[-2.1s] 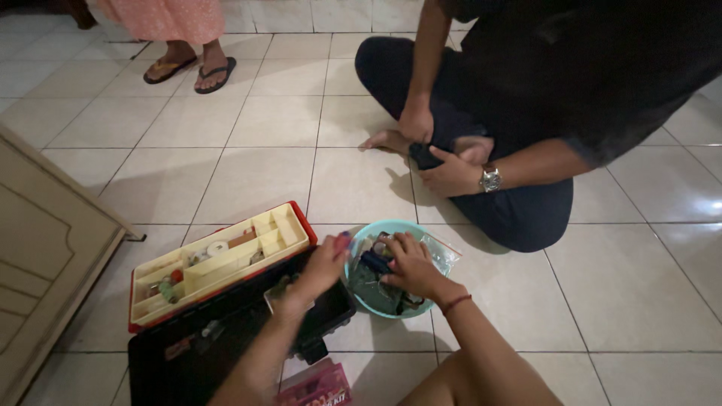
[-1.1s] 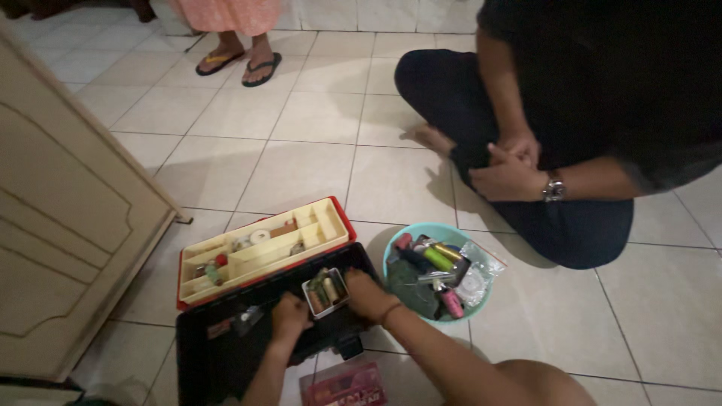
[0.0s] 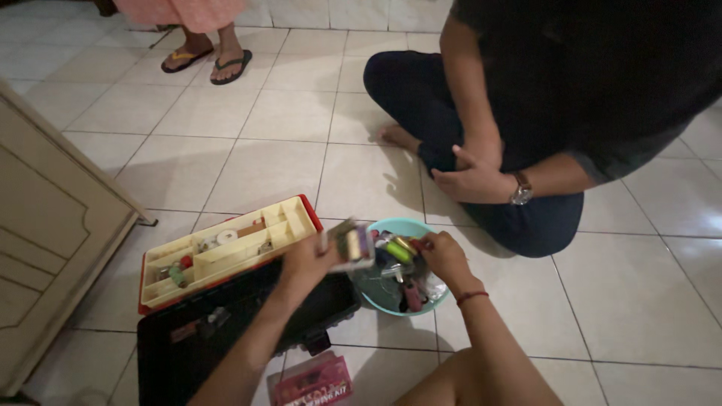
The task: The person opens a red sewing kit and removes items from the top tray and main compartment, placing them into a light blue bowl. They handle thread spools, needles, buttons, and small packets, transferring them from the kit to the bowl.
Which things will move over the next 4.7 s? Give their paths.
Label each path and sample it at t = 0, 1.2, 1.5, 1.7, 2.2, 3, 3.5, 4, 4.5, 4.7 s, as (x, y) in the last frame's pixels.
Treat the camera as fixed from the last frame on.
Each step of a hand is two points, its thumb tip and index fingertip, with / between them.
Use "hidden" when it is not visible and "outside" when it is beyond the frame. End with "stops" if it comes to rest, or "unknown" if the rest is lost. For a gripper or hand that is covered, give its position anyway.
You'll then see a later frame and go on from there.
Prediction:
black toolbox with red lid: (239, 300) (251, 295) (251, 295) (254, 297) (262, 298) (250, 301) (237, 304) stops
small white box of thread spools: (350, 246) (404, 229) (393, 243) stops
small clear packet: (215, 318) (215, 318) (215, 318) (215, 318) (225, 323) (389, 252) hidden hidden hidden hidden
small mint green trinket: (176, 274) (176, 274) (176, 274) (176, 274) (176, 274) (176, 274) (164, 278) (272, 216) (387, 231) hidden
left hand: (335, 245)/(326, 254) (349, 268)/(347, 254) (264, 388)/(264, 361) (250, 380)/(246, 367) (127, 346)/(137, 333) (170, 343)/(170, 331) (165, 340)/(164, 330) stops
right hand: (418, 245)/(424, 245) (404, 222)/(406, 210) (318, 320)/(311, 310) (293, 322)/(288, 317) (236, 337)/(214, 328) (397, 272)/(396, 263) (167, 297)/(158, 286) (272, 221)/(281, 221) (393, 253)/(394, 239) (348, 250)/(344, 243)

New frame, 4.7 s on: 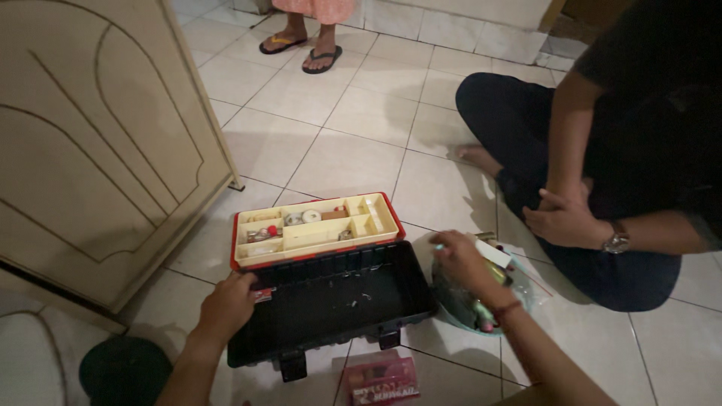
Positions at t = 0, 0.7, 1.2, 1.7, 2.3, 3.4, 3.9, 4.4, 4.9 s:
cream compartment tray: (316, 230) (316, 230) (319, 229) (351, 281) (359, 291) (359, 286) (344, 286) stops
white tape roll: (310, 217) (310, 217) (310, 217) (310, 217) (310, 217) (347, 260) (478, 266) (472, 262) (477, 268)
left hand: (252, 294)/(253, 282) (246, 283)/(244, 274) (229, 260)/(229, 262) (266, 267)/(266, 269) (266, 275)/(272, 268) (267, 269)/(273, 267) (253, 265)/(260, 264) (255, 264)/(264, 265) (257, 263)/(265, 260)
right hand: (435, 252)/(431, 244) (333, 254)/(335, 246) (339, 238)/(332, 232) (386, 308)/(374, 297) (372, 298)/(370, 283) (345, 268)/(352, 254) (476, 267)/(482, 257) (473, 267)/(478, 253) (408, 279)/(397, 268)

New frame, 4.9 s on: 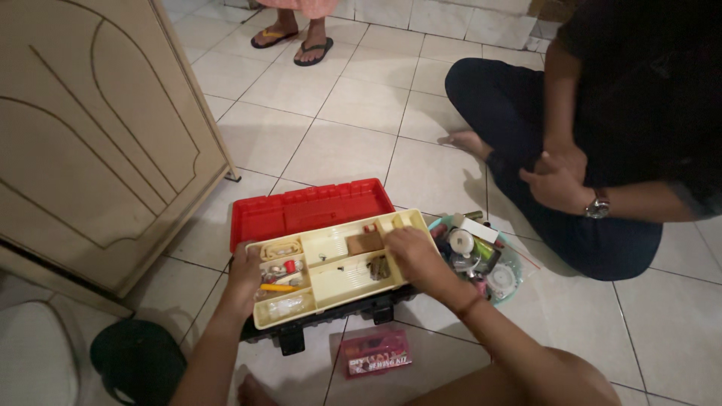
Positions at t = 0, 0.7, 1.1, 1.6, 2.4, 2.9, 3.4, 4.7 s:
cream compartment tray: (340, 268) (340, 269) (341, 269) (337, 270) (315, 229) (319, 208) (316, 213) (315, 214)
small brown block: (364, 242) (371, 230) (378, 234) (356, 246) (334, 197) stops
left hand: (253, 247)/(260, 244) (255, 249)/(263, 248) (258, 246)/(268, 247) (248, 243)/(258, 244) (224, 239)/(222, 229) (243, 236)/(241, 227) (246, 234)/(237, 224) (315, 300)/(317, 284)
right hand: (396, 255)/(385, 245) (377, 231)/(378, 220) (380, 239)/(375, 226) (368, 247)/(354, 237) (406, 209)/(406, 218) (402, 202)/(404, 202) (392, 202)/(394, 201) (482, 243)/(485, 227)

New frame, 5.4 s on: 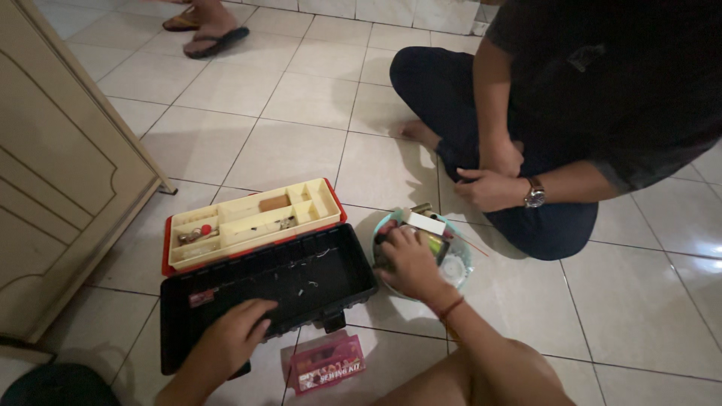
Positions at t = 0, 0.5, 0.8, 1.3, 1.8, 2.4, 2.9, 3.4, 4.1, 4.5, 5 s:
small white box of thread spools: (425, 223) (425, 223) (425, 223) (425, 223) (425, 223) (425, 223) (425, 223) (425, 223) (425, 223) (416, 216) (335, 240)
dark green flat pad: hidden hidden hidden (347, 253) (276, 258) (275, 214) (254, 222) (239, 234) (246, 228) stops
left hand: (268, 323)/(273, 304) (308, 313)/(314, 301) (365, 251)/(371, 249) (325, 244)/(333, 236) (247, 257)/(254, 236) (165, 245)/(157, 232) (164, 238)/(162, 228) (162, 234)/(166, 226) (222, 247)/(224, 237) (247, 271)/(247, 260) (295, 260)/(301, 255)
right hand: (381, 267)/(383, 249) (391, 255)/(392, 242) (391, 266)/(393, 252) (378, 247)/(383, 223) (330, 236)/(317, 231) (291, 201)/(305, 191) (267, 206)/(270, 195) (247, 227)/(239, 222) (374, 206)/(370, 193) (418, 231)/(416, 218) (353, 257)/(346, 249)

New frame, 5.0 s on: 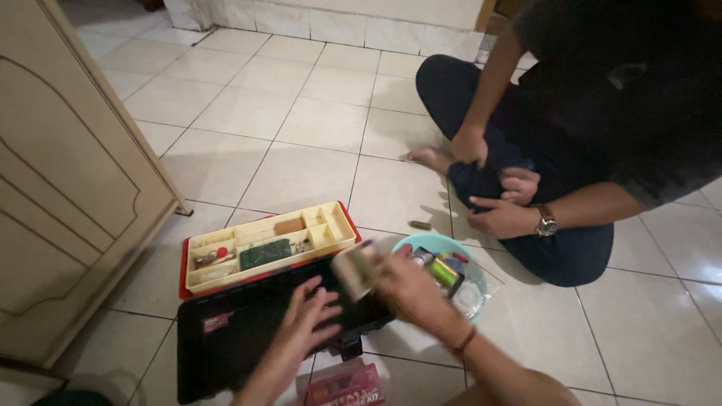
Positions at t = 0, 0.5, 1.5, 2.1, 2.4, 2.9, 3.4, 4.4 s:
small white box of thread spools: (359, 271) (315, 288) (315, 287) (276, 309) (312, 293) (346, 292) (348, 286) (348, 286)
olive thread spool: (420, 226) (392, 236) (313, 266) hidden hidden hidden hidden hidden
left hand: (317, 291)/(322, 284) (296, 285)/(301, 275) (284, 277)/(304, 273) (263, 290)/(269, 274) (265, 291)/(266, 283) (297, 304)/(294, 295) (297, 312)/(294, 300) (301, 322)/(297, 306)
right hand: (376, 287)/(369, 280) (412, 213)/(419, 202) (326, 286)/(330, 269) (288, 338)/(267, 270) (326, 313)/(312, 269) (354, 304)/(349, 273) (380, 264)/(375, 252) (436, 280)/(438, 245)

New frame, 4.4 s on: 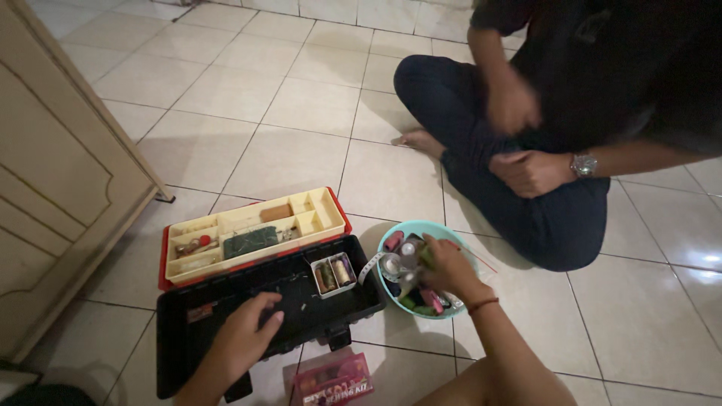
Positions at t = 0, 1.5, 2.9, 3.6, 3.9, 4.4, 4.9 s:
lime green thread spool: (428, 258) (205, 352) (302, 226) (296, 228) stops
dark packet with gold thread spool: (430, 268) (205, 332) (211, 343) (211, 343) hidden hidden hidden
maroon thread spool: (394, 240) (394, 240) (394, 240) (391, 240) (387, 245) (307, 222) (309, 225)
left hand: (280, 315)/(276, 299) (126, 282)/(121, 270) (181, 285)/(171, 274) (219, 295)/(209, 280) (228, 301)/(219, 287) (229, 299)/(219, 285) (231, 296)/(221, 280)
right hand: (419, 270)/(422, 235) (222, 350)/(222, 316) (308, 242)/(312, 226) (390, 243)/(403, 235) (385, 241)/(400, 222) (305, 210)/(307, 205) (327, 218)/(322, 206)

